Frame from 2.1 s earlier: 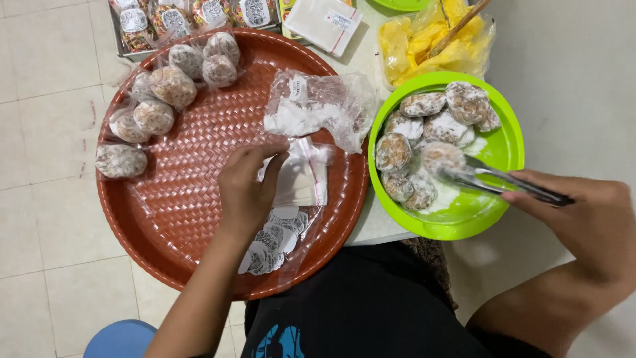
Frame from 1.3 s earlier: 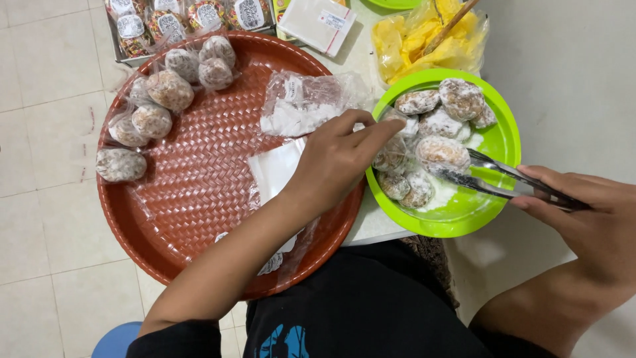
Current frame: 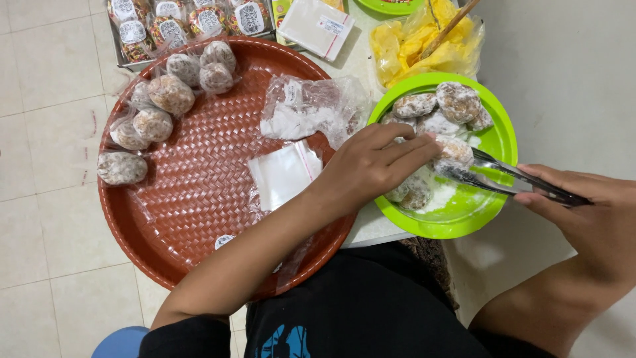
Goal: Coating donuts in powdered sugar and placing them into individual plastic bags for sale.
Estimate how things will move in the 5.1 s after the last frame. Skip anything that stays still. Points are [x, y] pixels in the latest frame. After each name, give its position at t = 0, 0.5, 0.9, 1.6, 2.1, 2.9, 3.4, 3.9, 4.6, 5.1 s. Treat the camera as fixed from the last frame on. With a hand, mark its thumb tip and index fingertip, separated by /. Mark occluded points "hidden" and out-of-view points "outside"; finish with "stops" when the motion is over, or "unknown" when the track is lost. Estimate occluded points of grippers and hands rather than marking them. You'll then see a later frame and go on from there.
small clear plastic bag: [427, 151] [443, 159] [444, 159] [419, 144] [416, 142] [421, 142] [437, 149] [440, 147] stops
left hand: [407, 142]/[436, 144] [414, 148]/[454, 146] [421, 149]/[452, 149] [444, 157]/[429, 89] [429, 143]/[418, 90] [422, 128]/[439, 114] [440, 162]/[443, 121] [447, 170]/[444, 119] [441, 154]/[442, 123] [443, 154]/[439, 111]
right hand: [515, 196]/[528, 162] [522, 189]/[527, 165] [524, 187]/[525, 167] [529, 184]/[526, 166] [530, 184]/[526, 167] [527, 185]/[522, 170] [521, 186]/[516, 171] [516, 185]/[512, 169] [515, 184]/[513, 168] [509, 180]/[507, 162]

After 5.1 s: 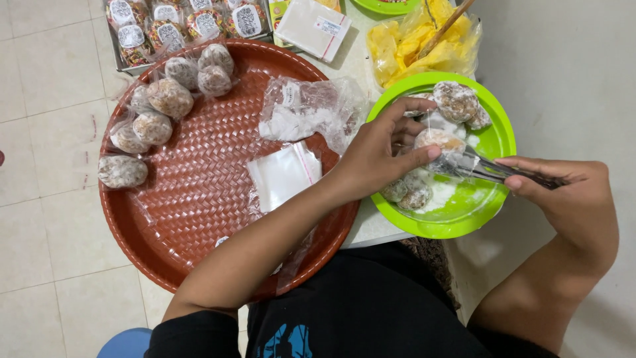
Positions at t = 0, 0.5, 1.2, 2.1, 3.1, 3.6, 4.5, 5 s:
metal tongs: [499, 171] [507, 174] [520, 179] [517, 185] [477, 187] stops
powdered sugar donut: [438, 146] [431, 144] [414, 132] [425, 137] [423, 136] [422, 132] [420, 132] [426, 131]
small clear plastic bag: [434, 143] [429, 143] [417, 134] [430, 145] [428, 144] [427, 140] stops
left hand: [438, 154]/[434, 110] [428, 142]/[423, 106] [417, 134]/[405, 91] [430, 151]/[436, 93] [430, 146]/[432, 91] [431, 137]/[423, 82] [432, 136]/[418, 80] [437, 135]/[424, 78]
right hand: [506, 178]/[504, 160] [519, 183]/[517, 165] [541, 190]/[536, 170] [512, 196]/[521, 179] [504, 190]/[453, 158] [506, 168]/[450, 150] [507, 164]/[440, 158] [448, 162]/[446, 157]

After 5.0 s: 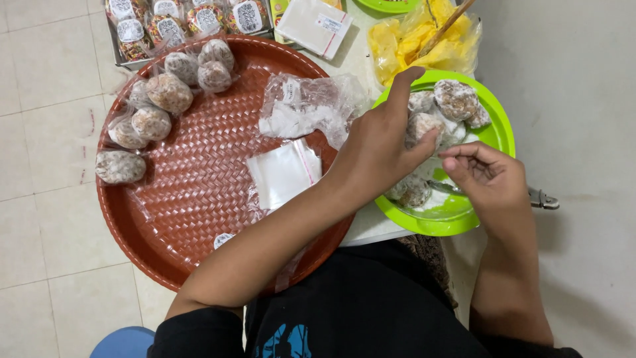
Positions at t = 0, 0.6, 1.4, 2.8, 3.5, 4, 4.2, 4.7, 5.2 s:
powdered sugar donut: [424, 129] [419, 127] [427, 132] [313, 143] [310, 143] [295, 139] [292, 142] [290, 145] [303, 155]
small clear plastic bag: [428, 136] [425, 131] [433, 128] [316, 139] [311, 138] [299, 136] [297, 137] [295, 140] [303, 151]
left hand: [436, 133]/[423, 77] [429, 131]/[416, 74] [409, 144]/[417, 100] [299, 144]/[299, 119] [290, 136]/[291, 134] [271, 128]/[275, 131] [268, 129]/[271, 130] [266, 131]/[268, 134] [290, 140]/[291, 139]
right hand: [445, 161]/[444, 156] [461, 159]/[459, 143] [480, 140]/[489, 137] [333, 114]/[337, 122] [329, 112]/[334, 119] [318, 113]/[322, 116] [317, 116]/[321, 120] [310, 127]/[318, 106] [291, 145]/[294, 131]

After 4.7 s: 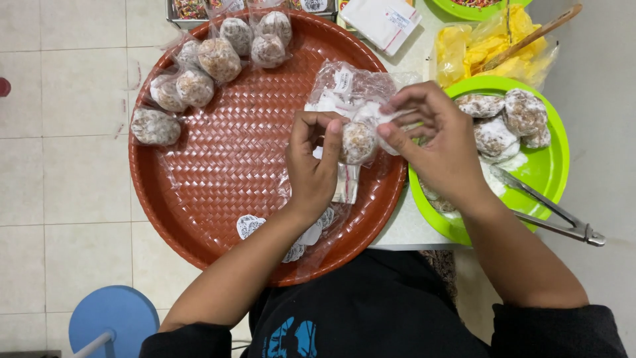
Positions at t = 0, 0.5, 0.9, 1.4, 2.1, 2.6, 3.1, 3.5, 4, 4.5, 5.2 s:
powdered sugar donut: [356, 142] [370, 155] [371, 156] [367, 149] [374, 172] [369, 196] [377, 153] [378, 144] [379, 140] [378, 144] [383, 150]
small clear plastic bag: [362, 138] [371, 151] [371, 153] [368, 146] [377, 168] [369, 192] [378, 151] [382, 139] [385, 135] [383, 139] [386, 147]
left hand: [336, 124]/[334, 127] [359, 138]/[358, 136] [360, 138]/[360, 135] [351, 130]/[349, 132] [364, 139]/[363, 143] [381, 156]/[380, 165] [349, 132]/[386, 142] [378, 153]/[383, 134] [373, 149]/[371, 128] [376, 148]/[371, 132] [376, 150]/[373, 138]
right hand: [381, 127]/[392, 106] [362, 144]/[366, 129] [364, 142]/[368, 133] [373, 134]/[384, 132] [514, 125]/[494, 109] [403, 179]/[394, 177] [396, 159]/[407, 148] [400, 133]/[403, 120] [407, 113]/[415, 116] [400, 116]/[404, 98] [534, 92]/[514, 82]

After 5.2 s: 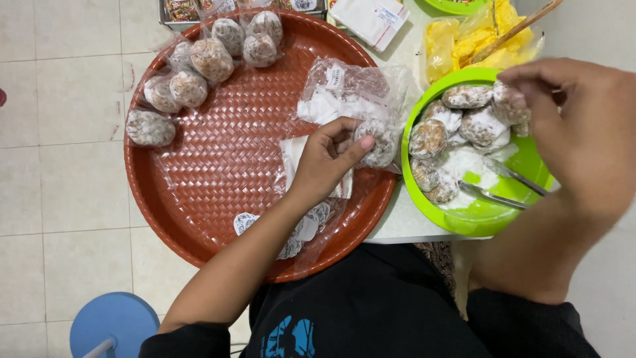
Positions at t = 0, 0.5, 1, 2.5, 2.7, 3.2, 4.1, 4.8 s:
powdered sugar donut: [376, 142] [371, 129] [378, 127] [375, 150] [377, 154] [268, 119] [177, 129] [182, 129]
small clear plastic bag: [379, 139] [374, 125] [378, 120] [378, 147] [379, 150] [268, 119] [177, 131] [182, 129]
left hand: [369, 142]/[366, 131] [358, 137]/[363, 122] [370, 159]/[357, 107] [373, 153]/[370, 138] [376, 159]/[376, 135] [272, 124]/[264, 102] [172, 129]/[148, 126] [170, 139]/[137, 140]
right hand: [522, 80]/[502, 71] [392, 156]/[393, 152] [404, 140]/[404, 141] [407, 142]/[404, 140] [407, 143]/[403, 141] [405, 149]/[410, 122] [399, 150]/[405, 121] [544, 120]/[501, 135]

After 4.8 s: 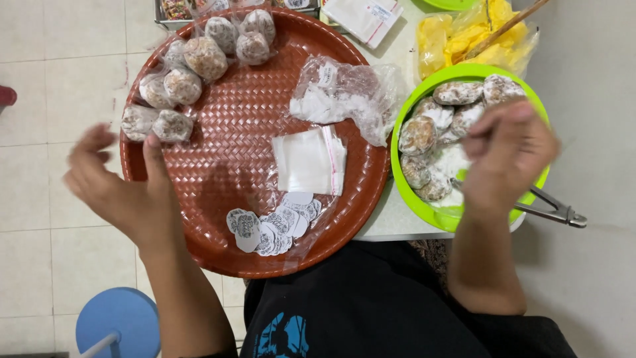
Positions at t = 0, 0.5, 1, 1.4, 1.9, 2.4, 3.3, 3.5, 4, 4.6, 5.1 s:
metal tongs: [537, 201] [537, 201] [537, 201] [513, 189] [509, 170] [510, 178] [498, 168] [512, 169] [506, 170] [488, 191] [481, 191]
powdered sugar donut: [433, 186] [433, 186] [433, 186] [433, 186] [433, 186] [433, 186] [461, 166] stops
left hand: [154, 134]/[120, 135] [438, 178]/[454, 153] [405, 213]/[452, 221] [259, 128]/[265, 110] [269, 131]/[275, 120] [272, 134]/[276, 121] [273, 134]/[277, 122] [272, 135]/[276, 122] [272, 135]/[276, 123] [269, 136]/[274, 117] [269, 133]/[274, 116]
right hand: [516, 113]/[478, 129] [574, 145]/[574, 117] [584, 148]/outside [488, 209]/[516, 177] [513, 197]/[522, 165] [505, 200]/[509, 164] [499, 199]/[518, 168] [509, 205]/[524, 156] [497, 191]/[515, 173] [504, 212]/[496, 190] [483, 207]/[488, 193]

